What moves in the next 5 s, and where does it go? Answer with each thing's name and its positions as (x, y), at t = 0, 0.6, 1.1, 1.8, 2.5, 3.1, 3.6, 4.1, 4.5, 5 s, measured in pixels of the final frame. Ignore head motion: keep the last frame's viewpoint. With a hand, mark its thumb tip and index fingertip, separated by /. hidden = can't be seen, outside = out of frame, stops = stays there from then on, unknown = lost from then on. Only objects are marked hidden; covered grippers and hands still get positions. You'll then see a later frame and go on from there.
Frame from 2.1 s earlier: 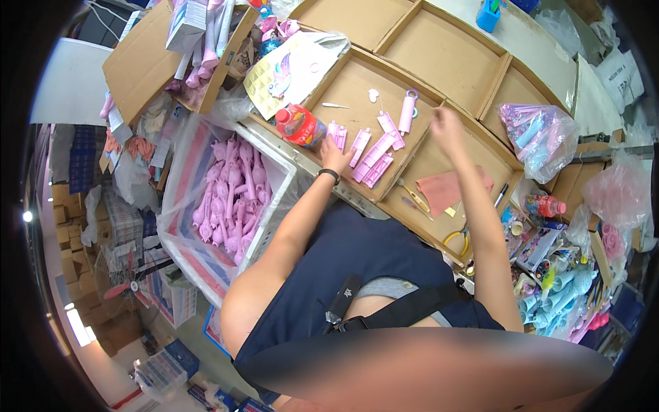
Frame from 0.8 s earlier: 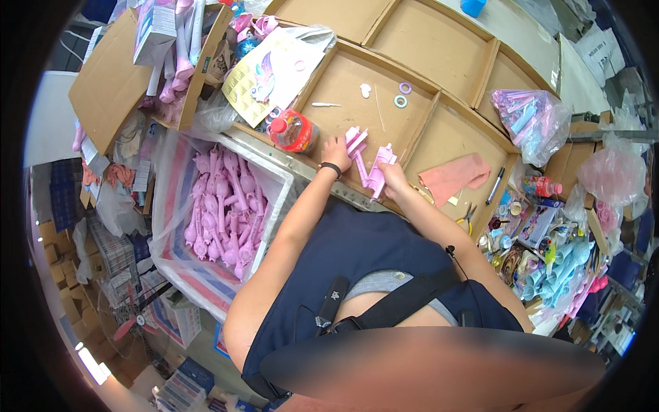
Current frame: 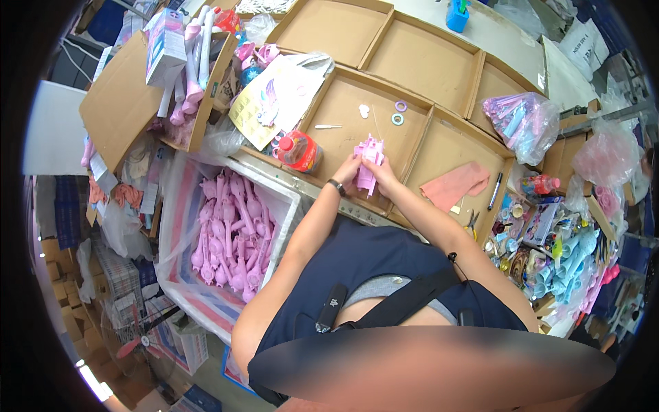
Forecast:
bunch of pink plastic parts: (368, 163) (387, 169) (466, 204) (537, 133) (538, 114) (495, 142) (476, 159) hidden hidden hidden
clear bag of pink, purple and blue parts: (522, 124) (522, 124) (522, 124) (525, 112) (529, 115) (482, 151) (466, 161) (594, 175) (653, 230) (642, 197)
left hand: (363, 154)/(367, 154) (377, 149)/(394, 152) (479, 196)/(475, 184) (524, 127)/(517, 118) (528, 89)/(519, 90) (464, 102)/(457, 106) (443, 138)/(448, 128) (582, 33)/(593, 48) (576, 107)/(577, 116) (402, 84)/(407, 86)
right hand: (364, 157)/(370, 153) (382, 168)/(387, 157) (471, 203)/(466, 190) (540, 130)/(533, 127) (556, 124)/(556, 123) (528, 139)/(529, 136) (507, 164)/(510, 148) unknown

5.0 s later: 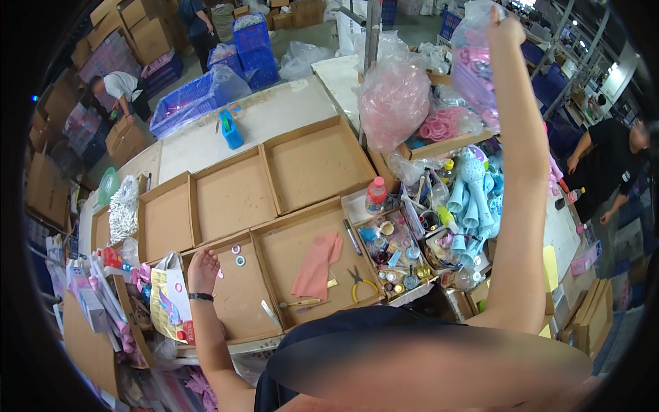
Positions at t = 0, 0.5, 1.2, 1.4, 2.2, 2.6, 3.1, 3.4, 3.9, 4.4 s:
clear bag of pink, purple and blue parts: (476, 68) (459, 89) (466, 88) (469, 86) (458, 83) (458, 91) (461, 77) stops
round clear bag of pale pink pieces: (394, 103) (394, 103) (395, 97) (405, 84) (406, 83) (406, 91) stops
salmon pink cloth: (316, 266) (316, 266) (316, 266) (316, 266) (316, 266) (316, 266) (309, 275) (308, 247) (330, 265) (330, 262)
left hand: (202, 250)/(208, 247) (281, 231)/(286, 231) (397, 139)/(361, 107) (403, 116)/(365, 92) (420, 115)/(380, 108) (335, 221)/(324, 206) (298, 322)/(294, 318) (295, 324)/(292, 319) (311, 306)/(308, 304) (284, 317)/(287, 318)
right hand: (491, 11)/(502, 23) (468, 43)/(479, 44) (484, 46)/(484, 50) (492, 40)/(492, 46) (467, 49)/(473, 60) (459, 56)/(473, 53) (328, 243)/(324, 233) (323, 236)/(324, 230) (348, 274)/(346, 267) (284, 281)/(283, 278)

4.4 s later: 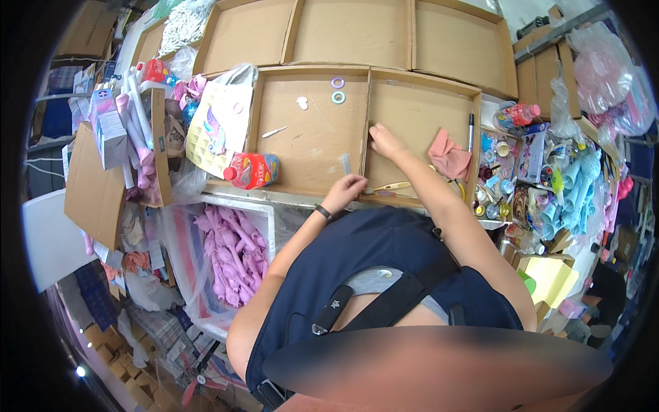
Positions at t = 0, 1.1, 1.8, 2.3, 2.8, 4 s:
handful of small metal screws: hidden hidden (386, 141) (394, 127) (387, 120) (398, 127)
left hand: (363, 182)/(364, 184) (328, 145)/(337, 146) (384, 127)/(390, 130) (393, 115)/(399, 117) (386, 106)/(391, 107) (397, 117)/(403, 119)
right hand: (373, 140)/(372, 136) (354, 108)/(356, 107) (416, 116)/(422, 116) (424, 98)/(429, 103) (407, 97)/(409, 100) (437, 120)/(441, 124)

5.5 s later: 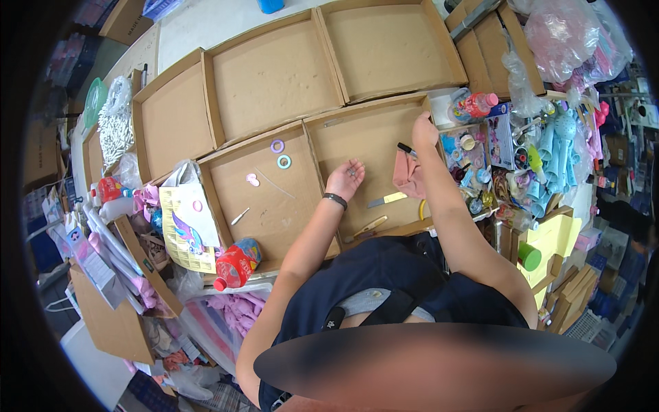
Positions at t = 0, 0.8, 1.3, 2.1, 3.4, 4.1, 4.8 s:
salmon pink cloth: (409, 175) (409, 175) (409, 175) (409, 175) (409, 175) (408, 181) (393, 150)
handful of small metal screws: (351, 172) (346, 173) (348, 173) (347, 170) (340, 181) (357, 201) (331, 232)
left hand: (347, 161)/(355, 161) (341, 161)/(348, 162) (344, 161)/(351, 161) (339, 159)/(347, 159) (333, 170)/(341, 171) (352, 188)/(358, 190) (324, 221)/(331, 221)
right hand: (422, 120)/(425, 120) (389, 109)/(394, 110) (387, 109)/(392, 110) (364, 143)/(367, 141) (421, 127)/(425, 127) (404, 175)/(405, 166) (431, 203)/(433, 199)

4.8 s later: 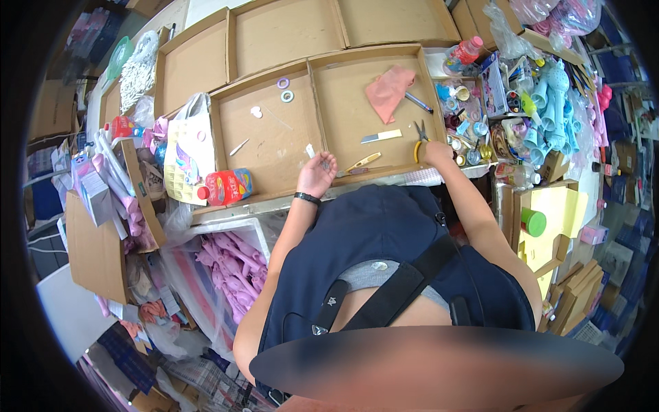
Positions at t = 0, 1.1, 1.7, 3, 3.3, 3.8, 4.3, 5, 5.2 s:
handful of small metal screws: (324, 166) (330, 174) (323, 177) (318, 177) (320, 173) (323, 171) (350, 151) hidden hidden
left hand: (318, 153)/(325, 154) (322, 163)/(331, 161) (315, 165)/(323, 165) (312, 163)/(315, 169) (313, 159)/(317, 164) (316, 158)/(320, 162) (343, 139)/(351, 145) (412, 188)/(427, 179) (411, 186)/(419, 182)
right hand: (429, 155)/(431, 153) (431, 140)/(433, 137) (403, 121)/(407, 118) (352, 175)/(360, 169) (375, 153)/(375, 145) (524, 99)/(533, 95) (383, 136)/(376, 137) (444, 180)/(442, 178) (489, 209)/(484, 211)

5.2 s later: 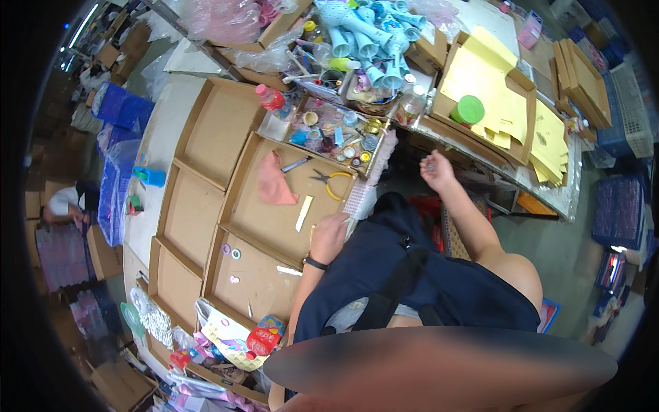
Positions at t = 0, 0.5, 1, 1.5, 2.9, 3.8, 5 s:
left hand: (346, 225)/(347, 216) (342, 223)/(342, 216) (334, 227)/(330, 222) (346, 233)/(341, 228) outside/(464, 411) outside outside
right hand: (430, 150)/(428, 157) (311, 72)/(309, 76) (318, 75)/(317, 73) (328, 43)/(321, 47) (355, 338)/(363, 326) (240, 234)/(239, 228) (241, 271)/(239, 260)

